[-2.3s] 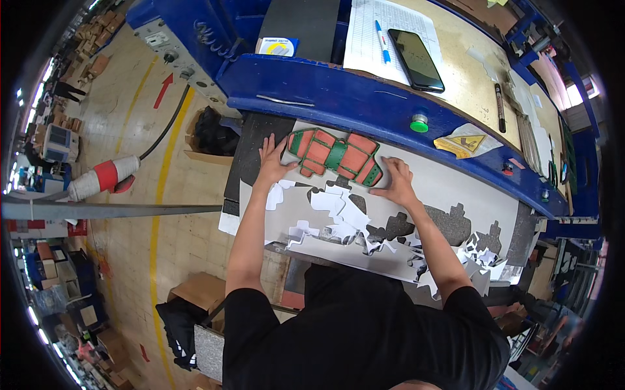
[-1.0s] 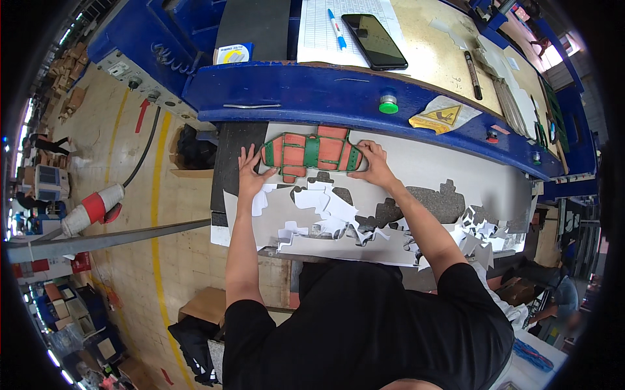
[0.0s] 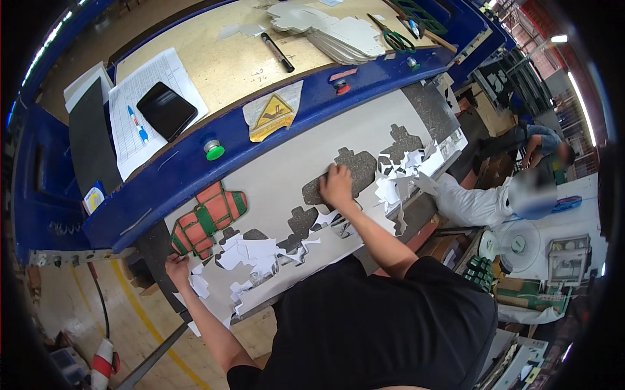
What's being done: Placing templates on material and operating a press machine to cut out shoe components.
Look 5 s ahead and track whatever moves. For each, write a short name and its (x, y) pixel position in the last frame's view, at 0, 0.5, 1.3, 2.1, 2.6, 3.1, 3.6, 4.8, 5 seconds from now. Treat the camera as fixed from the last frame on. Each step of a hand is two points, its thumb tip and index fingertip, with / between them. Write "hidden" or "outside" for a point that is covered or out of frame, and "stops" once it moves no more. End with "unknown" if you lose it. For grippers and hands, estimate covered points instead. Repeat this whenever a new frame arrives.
green cutting die with orange foam pads: (207, 220) (207, 220) (207, 220) (207, 220) hidden hidden hidden (228, 242) (224, 239)
large grey cardboard sheet with cutouts: (291, 195) (288, 202) (291, 211) (305, 213) stops
dark speckled sliding cutting board: (304, 219) (304, 219) (304, 219) (305, 223) (306, 222) (304, 239) (299, 241) (331, 221) (331, 221)
left hand: (186, 256)/(175, 255) (189, 262)/(182, 266) (186, 267)/(183, 270) (300, 289)/(276, 279) (291, 292)/(272, 280) (298, 291)/(279, 281) (299, 296)/(279, 290) (187, 245)/(157, 235) (188, 242)/(157, 231)
right hand: (323, 179)/(332, 166) (333, 160)/(343, 160) (348, 174)/(357, 174) (252, 205)/(274, 203) (268, 238)/(286, 241) (339, 277)/(333, 260) (332, 257)/(319, 248) (211, 280)/(188, 250) (210, 277)/(184, 248)

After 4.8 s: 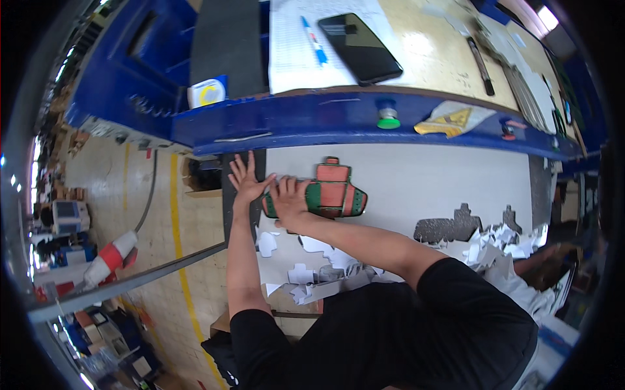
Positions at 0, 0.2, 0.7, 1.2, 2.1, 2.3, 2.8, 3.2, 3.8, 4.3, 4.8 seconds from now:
green cutting die with orange foam pads: (315, 196) (315, 192) (313, 208) (417, 195) (406, 200) (407, 202) (404, 201) (409, 197) (399, 192) (399, 180) (405, 187)
grey die-cut cardboard piece: hidden hidden hidden (315, 197) (309, 196) (313, 196) (316, 200) (334, 206) (303, 205) (319, 213) (319, 213)
left hand: (274, 176)/(248, 150) (277, 174)/(251, 146) (278, 176)/(249, 148) (277, 177)/(250, 153) (281, 196)/(260, 197) (278, 189)/(260, 197) (287, 205)/(272, 189) (289, 211)/(279, 212) (313, 209)/(295, 183) (382, 221)/(366, 182) (381, 225)/(370, 184)
right hand: (279, 221)/(276, 181) (281, 218)/(274, 178) (290, 241)/(278, 200) (454, 184)/(454, 181) (418, 230)/(413, 193) (422, 226)/(413, 189) (420, 226)/(409, 192) (419, 227)/(407, 193) (429, 220)/(435, 180) (442, 206)/(450, 176) (444, 211)/(454, 180)

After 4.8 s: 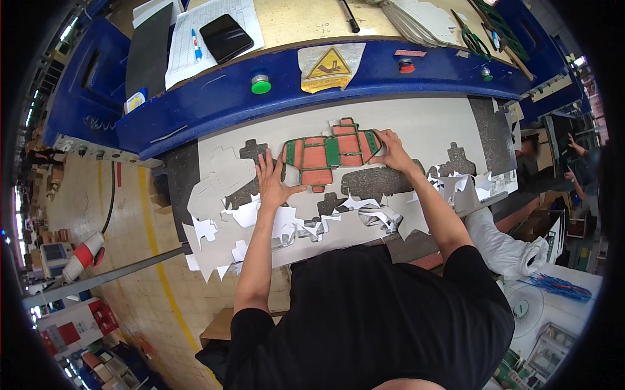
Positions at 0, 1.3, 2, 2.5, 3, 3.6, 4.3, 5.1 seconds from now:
green cutting die with orange foam pads: (331, 152) (330, 148) (325, 144) (333, 136) (323, 150) (328, 151) stops
left hand: (304, 191)/(282, 153) (309, 189)/(281, 166) (316, 195)/(290, 179) (351, 188)/(318, 165) (296, 185)/(277, 166) (298, 180)/(282, 164) stops
right hand: (370, 164)/(372, 130) (369, 157)/(371, 132) (357, 166)/(365, 169) (358, 144)/(365, 146) (366, 162)/(373, 132) (372, 166)/(374, 140) stops

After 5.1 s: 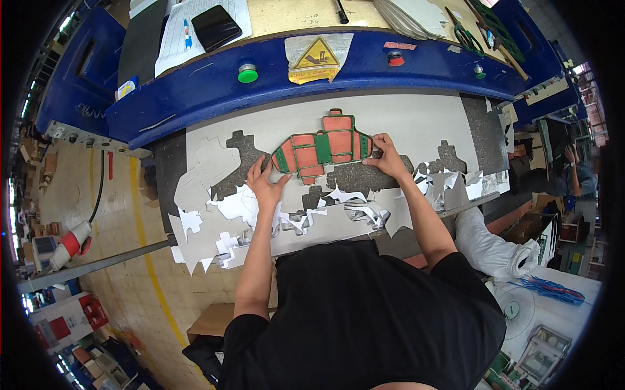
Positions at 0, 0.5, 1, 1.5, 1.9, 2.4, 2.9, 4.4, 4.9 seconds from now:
dark speckled sliding cutting board: (342, 178) (342, 178) (342, 178) (342, 178) (342, 178) (344, 183) (354, 183) (343, 188) (347, 180)
left hand: (289, 177)/(273, 161) (289, 176)/(270, 159) (297, 177)/(277, 161) (289, 176)/(271, 160) (288, 173)/(268, 156) (314, 235)/(307, 233) (320, 232)/(311, 234) (319, 222)/(307, 224) (316, 235)/(308, 236)
right hand: (365, 164)/(367, 139) (363, 163)/(364, 137) (372, 167)/(375, 145) (364, 164)/(366, 139) (366, 161)/(366, 135) (394, 132)/(393, 117) (267, 201)/(277, 197) (362, 238)/(368, 220) (363, 253)/(371, 230)

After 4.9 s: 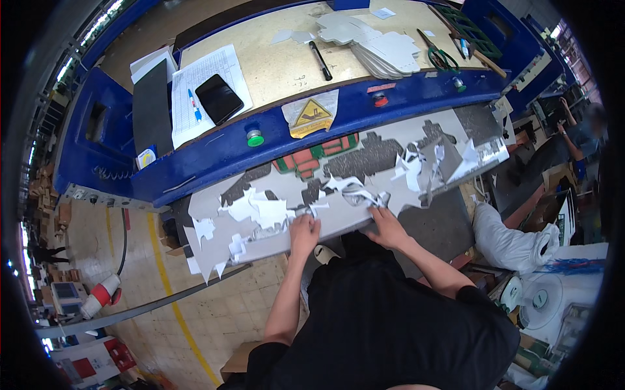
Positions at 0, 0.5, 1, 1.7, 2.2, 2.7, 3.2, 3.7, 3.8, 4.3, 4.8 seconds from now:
green cutting die with orange foam pads: (316, 154) (317, 150) (323, 141) (392, 116) (400, 121) (415, 134) (395, 164) (389, 161) stops
grey die-cut cardboard piece: hidden hidden (312, 158) (312, 158) (312, 158) (312, 158) (316, 155) (316, 151) (316, 150) (321, 147) (320, 145)
left hand: (318, 220)/(311, 223) (263, 133)/(256, 121) (271, 137)/(262, 124) (325, 144)/(319, 140) (363, 117)/(360, 120) (301, 160)/(279, 155) (279, 151)/(256, 152) (270, 150)/(253, 155) (269, 150)/(250, 152) (274, 141)/(257, 144) (282, 145)/(265, 143)
right hand: (369, 233)/(372, 209) (277, 163)/(271, 132) (300, 145)/(286, 116) (389, 99)/(405, 84) (414, 107)/(423, 98) (418, 128)/(406, 94) (360, 183)/(348, 163) (293, 163)/(275, 149) (295, 164)/(277, 151) (292, 164)/(280, 146) (294, 160)/(289, 145)

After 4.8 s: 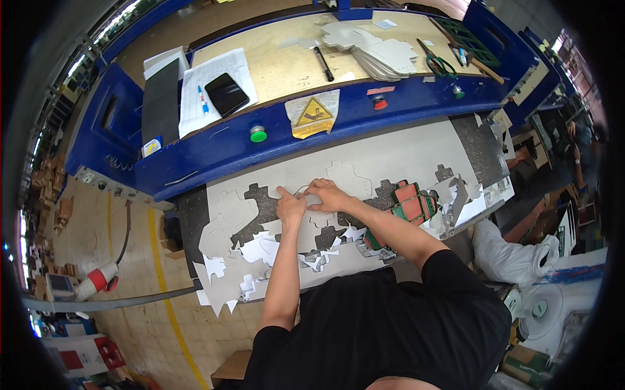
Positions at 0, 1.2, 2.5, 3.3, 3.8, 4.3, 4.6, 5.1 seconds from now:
green cutting die with orange foam pads: (403, 214) (403, 214) (403, 214) (397, 209) (402, 145) (402, 148) (409, 157) (408, 161)
large grey cardboard sheet with cutouts: (342, 205) (342, 205) (342, 205) (342, 205) (374, 186) (371, 188) (368, 191) (367, 197)
grey die-cut cardboard piece: (334, 188) (328, 188) (279, 209) (247, 212) stops
left hand: (299, 195)/(281, 191) (282, 188)/(269, 188) (288, 230)/(279, 238) (338, 186)/(338, 184) (385, 186)/(374, 190) (382, 189)/(373, 197) (378, 196)/(369, 203) (382, 195)/(374, 204)
right hand: (311, 211)/(305, 195) (305, 206)/(300, 191) (337, 186)/(335, 162) (413, 217)/(398, 189) (397, 147)/(414, 132) (415, 151)/(416, 154) (416, 163)/(418, 170) (467, 170)/(471, 173)

